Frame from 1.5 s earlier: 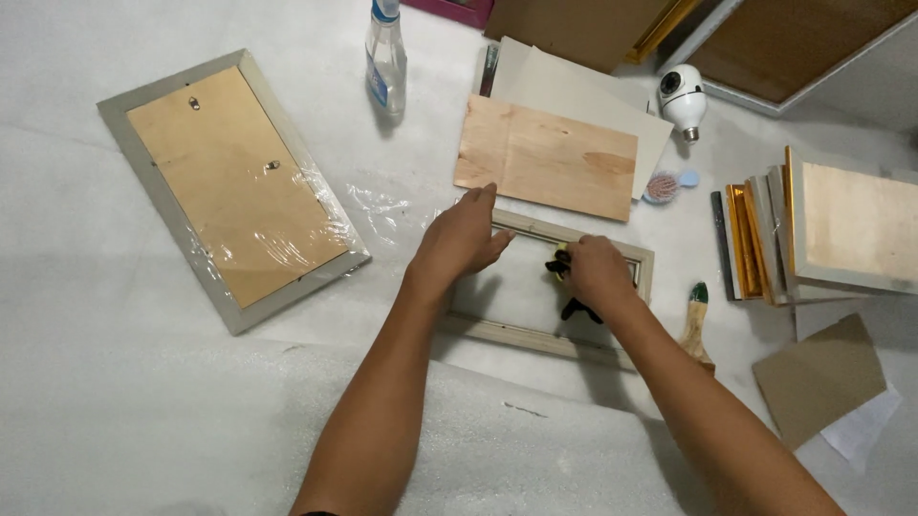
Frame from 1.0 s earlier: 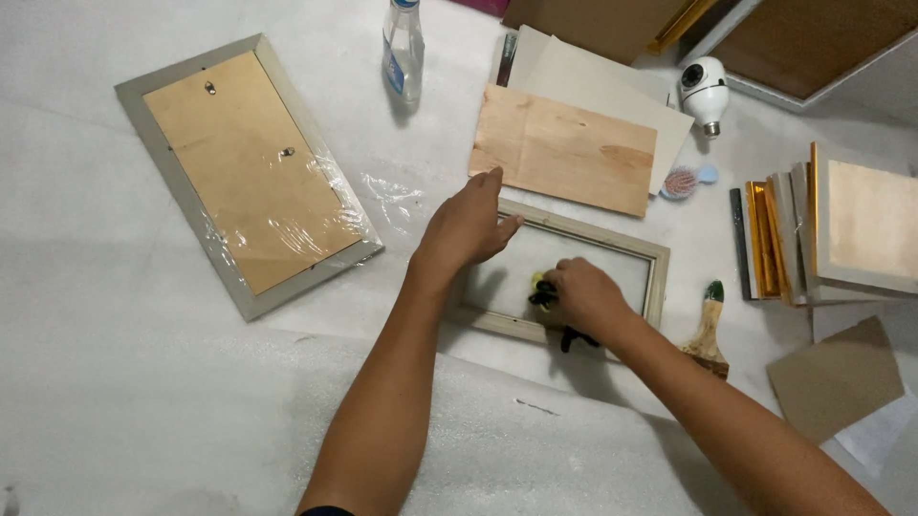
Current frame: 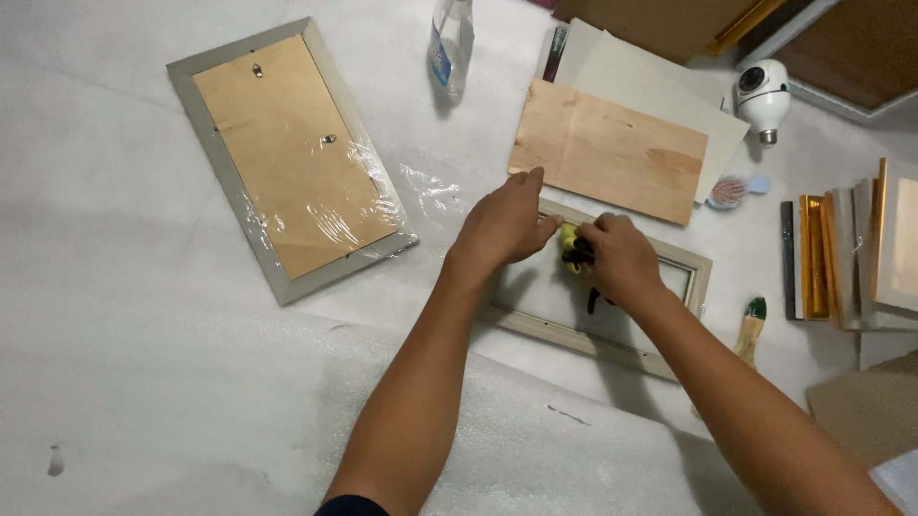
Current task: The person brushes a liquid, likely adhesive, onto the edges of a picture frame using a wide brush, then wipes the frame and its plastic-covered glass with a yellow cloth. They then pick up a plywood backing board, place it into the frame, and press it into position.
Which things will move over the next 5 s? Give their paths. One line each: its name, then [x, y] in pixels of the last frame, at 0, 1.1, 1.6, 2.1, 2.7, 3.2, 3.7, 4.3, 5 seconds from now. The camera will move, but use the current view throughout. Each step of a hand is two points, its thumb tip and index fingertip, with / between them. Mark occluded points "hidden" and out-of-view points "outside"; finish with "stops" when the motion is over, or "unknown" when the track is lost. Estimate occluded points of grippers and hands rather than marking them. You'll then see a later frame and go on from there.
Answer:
yellow cloth with black trim: [577, 251] [530, 267] [540, 259] [569, 294] [564, 285] [610, 299] [547, 274] [646, 316] [532, 293]
left hand: [554, 222]/[534, 175] [530, 229]/[522, 185] [535, 224]/[518, 183] [535, 234]/[521, 191] [530, 232]/[519, 191] [516, 237]/[515, 194] stops
right hand: [591, 268]/[584, 237] [538, 281]/[538, 258] [545, 256]/[539, 242] [581, 312]/[574, 279] [575, 269]/[586, 261] [624, 287]/[643, 274] [555, 279]/[567, 251] [656, 322]/[658, 296] [539, 303]/[527, 288]

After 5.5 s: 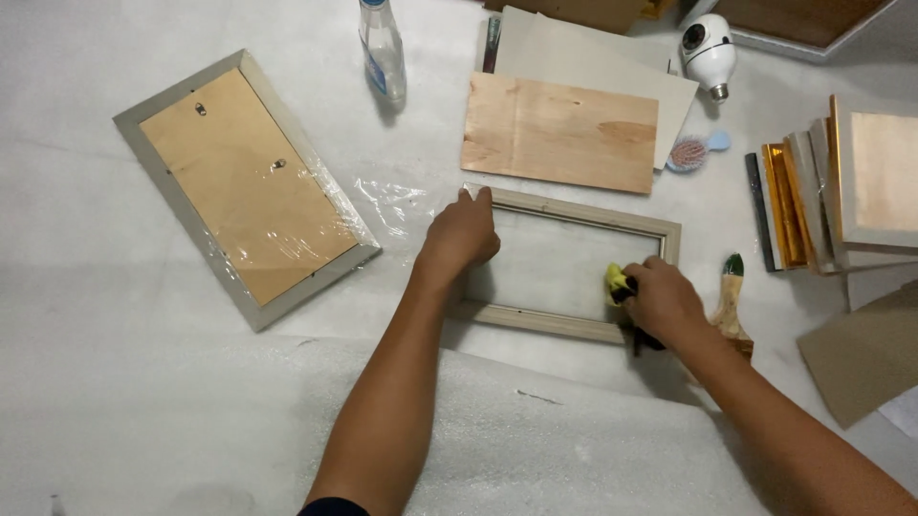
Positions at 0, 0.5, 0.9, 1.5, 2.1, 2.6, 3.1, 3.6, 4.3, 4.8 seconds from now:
yellow cloth with black trim: [624, 291] [500, 251] [629, 281] [515, 260] [630, 284] [617, 268] [609, 239] [543, 256] [610, 248] [576, 267]
left hand: [484, 237]/[481, 195] [481, 237]/[486, 189] [481, 235]/[489, 197] [482, 237]/[489, 198] [579, 294]/[592, 263] [617, 302]/[569, 253] [602, 236]/[599, 200] [581, 289]/[588, 267] [599, 261]/[612, 243] [566, 275]/[578, 258]
right hand: [634, 303]/[628, 278] [517, 264]/[511, 232] [643, 282]/[646, 260] [530, 264]/[525, 243] [639, 330]/[650, 271] [664, 335]/[658, 327] [710, 331]/[686, 336] [718, 323]/[689, 323] [671, 305]/[656, 314] [651, 317]/[637, 300]

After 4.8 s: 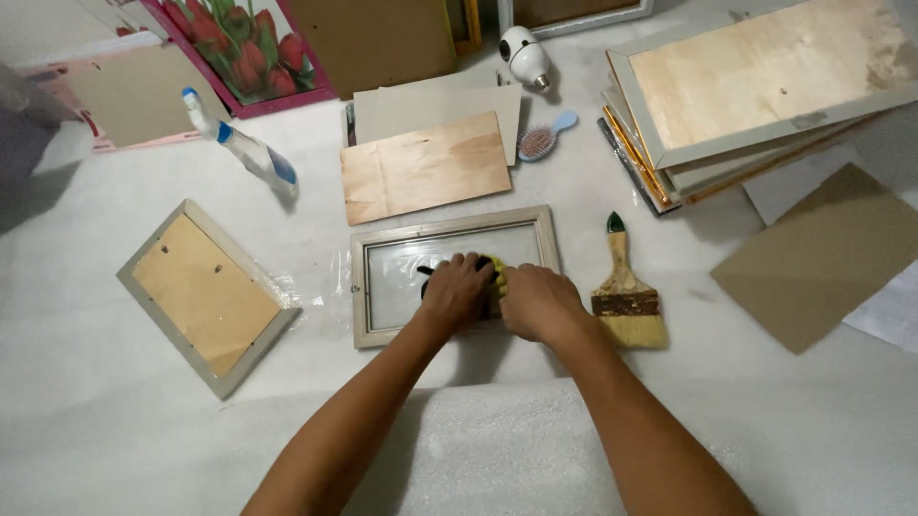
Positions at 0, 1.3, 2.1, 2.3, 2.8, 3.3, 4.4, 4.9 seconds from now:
yellow cloth with black trim: [488, 278] [405, 269] [395, 277] [394, 265] [405, 316] [413, 258] [454, 266] [473, 296]
left hand: [479, 288]/[488, 269] [398, 275]/[393, 268] [389, 279]/[382, 274] [388, 266]/[378, 261] [396, 319]/[394, 313] [409, 260]/[402, 254] [447, 272]/[445, 258] [465, 301]/[466, 286]
right hand: [512, 304]/[513, 291] [497, 314]/[511, 280] [492, 319]/[505, 284] [493, 322]/[505, 284] [493, 326]/[506, 285] [486, 325]/[492, 283] [504, 303]/[513, 263] [521, 293]/[533, 253]

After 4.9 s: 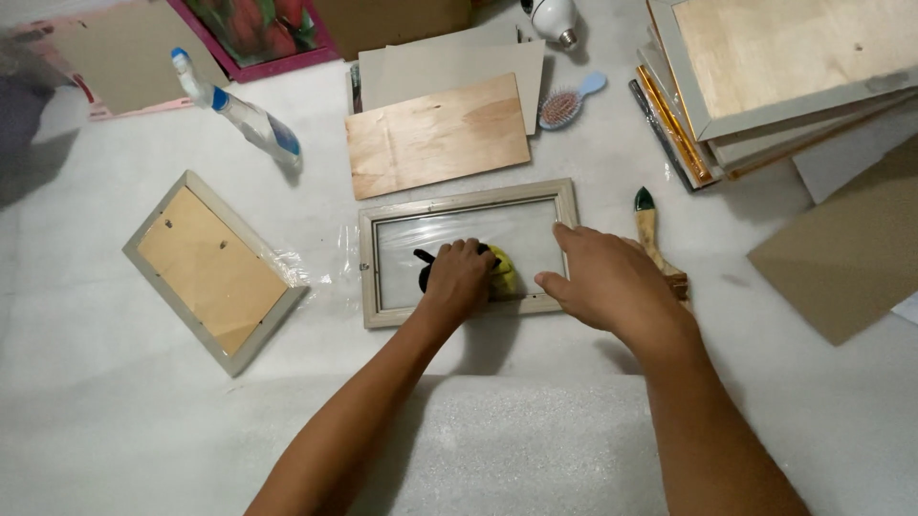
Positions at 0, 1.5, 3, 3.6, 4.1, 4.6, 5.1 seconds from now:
yellow cloth with black trim: [493, 272] [541, 248] [516, 226] [476, 293] [465, 233] [446, 281] [424, 254]
left hand: [485, 278]/[487, 262] [532, 258]/[530, 241] [511, 230]/[502, 220] [468, 291]/[470, 283] [459, 236]/[457, 227] [434, 280]/[436, 273] [424, 257]/[415, 252]
right hand: [549, 278]/[564, 231] [556, 274]/[573, 229] [554, 279]/[565, 230] [551, 289]/[563, 242] [542, 290]/[553, 243] [536, 303]/[540, 256] [533, 300]/[538, 255]

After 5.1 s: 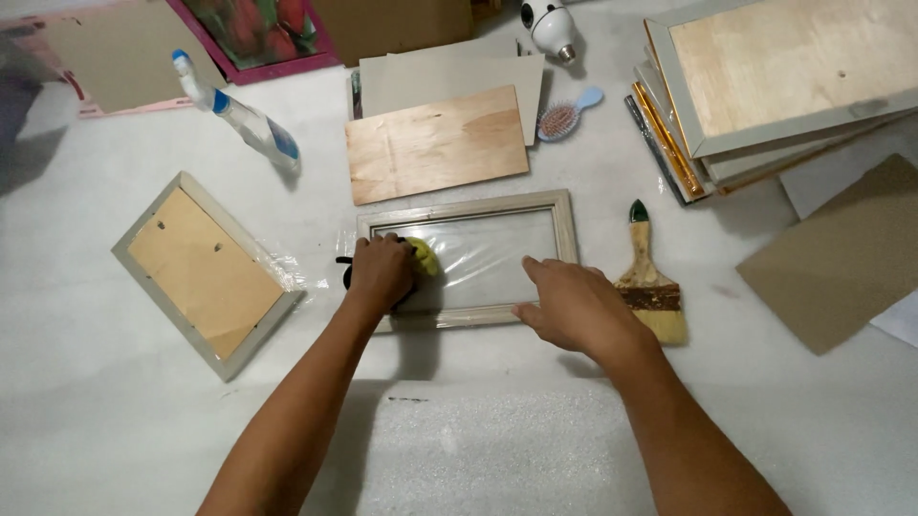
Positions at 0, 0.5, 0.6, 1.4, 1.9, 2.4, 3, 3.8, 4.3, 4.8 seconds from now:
yellow cloth with black trim: [416, 261] [411, 276] [413, 266] [465, 257] [508, 257] [437, 271] [527, 237] [450, 275] [337, 225] [304, 234]
left hand: [416, 264]/[406, 258] [404, 283]/[394, 275] [407, 272]/[397, 270] [459, 259]/[446, 255] [504, 272]/[499, 277] [428, 268]/[417, 265] [517, 244]/[511, 243] [443, 277]/[433, 272] [348, 227]/[322, 207] [407, 246]/[374, 212]
right hand: [528, 310]/[532, 265] [527, 311]/[533, 265] [530, 309]/[535, 264] [536, 287]/[550, 244] [534, 283]/[545, 241] [540, 290]/[549, 246] [532, 290]/[545, 250] [532, 299]/[547, 256] [533, 302]/[547, 261] [537, 307]/[552, 266]

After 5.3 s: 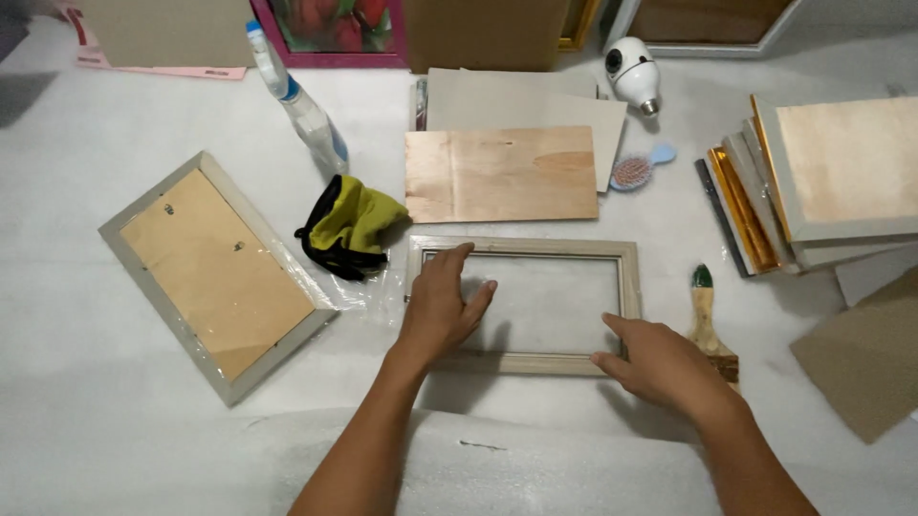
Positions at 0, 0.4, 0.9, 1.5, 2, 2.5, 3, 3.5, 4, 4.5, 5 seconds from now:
off-white paper sheet: [535, 112] [535, 112] [535, 112] [535, 112] [545, 101] [641, 120] [641, 120] [710, 68] [684, 222] [666, 280] [754, 341]
left hand: [491, 286]/[471, 245] [478, 276]/[460, 242] [481, 278]/[460, 244] [478, 277]/[459, 242] [478, 276]/[459, 241] [484, 282]/[465, 250] [488, 282]/[469, 250] [487, 282]/[470, 251] [524, 275]/[508, 259] [541, 348]/[495, 304] [514, 364]/[465, 296]
right hand: [604, 359]/[611, 321] [619, 365]/[626, 328] [629, 297]/[636, 268] [605, 198]/[614, 193] [623, 162]/[629, 152] [739, 199]/[747, 186] [703, 176]/[697, 173] [797, 94]/[787, 74] [724, 281]/[729, 246] [738, 333]/[737, 276] [902, 399]/[878, 299]

